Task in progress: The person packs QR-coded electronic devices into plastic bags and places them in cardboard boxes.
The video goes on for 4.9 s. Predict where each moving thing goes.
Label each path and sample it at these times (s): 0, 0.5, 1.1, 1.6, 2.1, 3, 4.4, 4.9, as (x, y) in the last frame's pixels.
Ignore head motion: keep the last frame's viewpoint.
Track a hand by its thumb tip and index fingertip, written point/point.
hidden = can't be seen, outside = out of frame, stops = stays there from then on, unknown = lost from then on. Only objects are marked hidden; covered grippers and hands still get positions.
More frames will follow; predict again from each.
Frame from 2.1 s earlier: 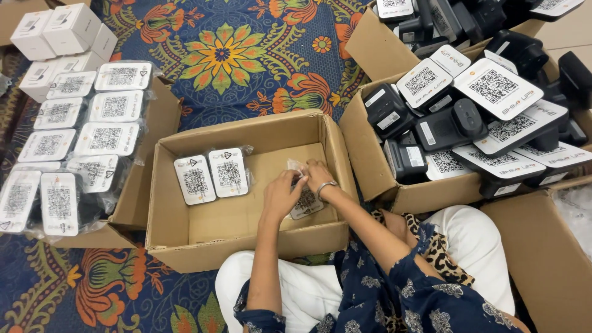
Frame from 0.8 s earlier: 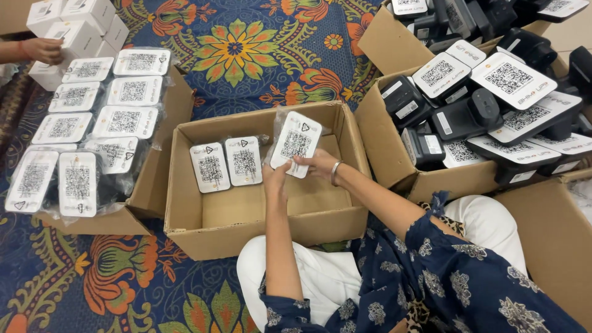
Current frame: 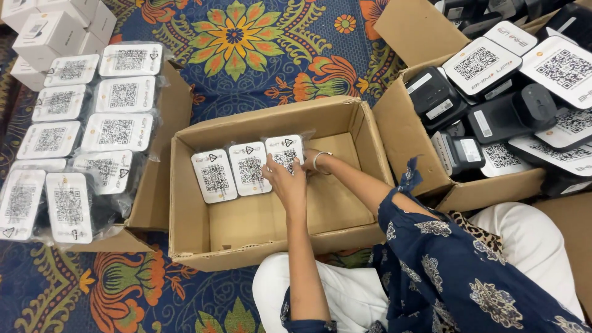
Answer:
clear plastic bag: hidden hidden hidden hidden outside (499, 235) (325, 185) (319, 179)
left hand: (296, 159)/(267, 154) (294, 161)/(279, 148) (485, 155)/(494, 143) outside outside (488, 193)/(490, 187) (272, 182)/(274, 170) (276, 178)/(277, 167)
right hand: (296, 168)/(295, 164) (299, 177)/(304, 162) outside outside outside (523, 188)/(522, 185) (377, 176)/(385, 172) (351, 180)/(353, 180)

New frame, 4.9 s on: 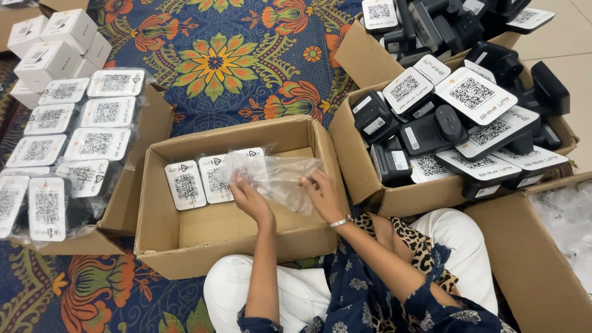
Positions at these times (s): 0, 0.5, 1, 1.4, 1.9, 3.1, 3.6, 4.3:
clear plastic bag: (275, 180) (287, 178) (292, 193) (303, 178) (291, 190) (298, 203) (270, 182) (281, 163)
left hand: (237, 179)/(240, 170) (248, 176)/(244, 167) (254, 178)/(248, 166) (265, 179)/(262, 162) (225, 174)/(237, 168) (252, 174)/(253, 168) (212, 178)/(211, 174) (307, 176)/(302, 163)
right hand: (300, 180)/(304, 181) (337, 170)/(319, 170) (298, 193)/(278, 184) (302, 172)/(281, 164) (298, 193)/(286, 159) (291, 221)/(272, 187) (319, 166)/(300, 147) (308, 180)/(312, 154)

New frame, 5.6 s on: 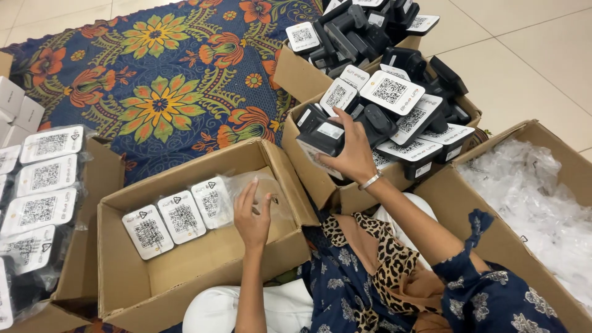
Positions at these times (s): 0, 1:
clear plastic bag: (256, 196) (279, 209)
black device with white QR-code face: (322, 142) (253, 183)
left hand: (268, 196)/(257, 181) (238, 194)/(251, 193)
right hand: (320, 155)/(338, 111) (282, 184)/(278, 184)

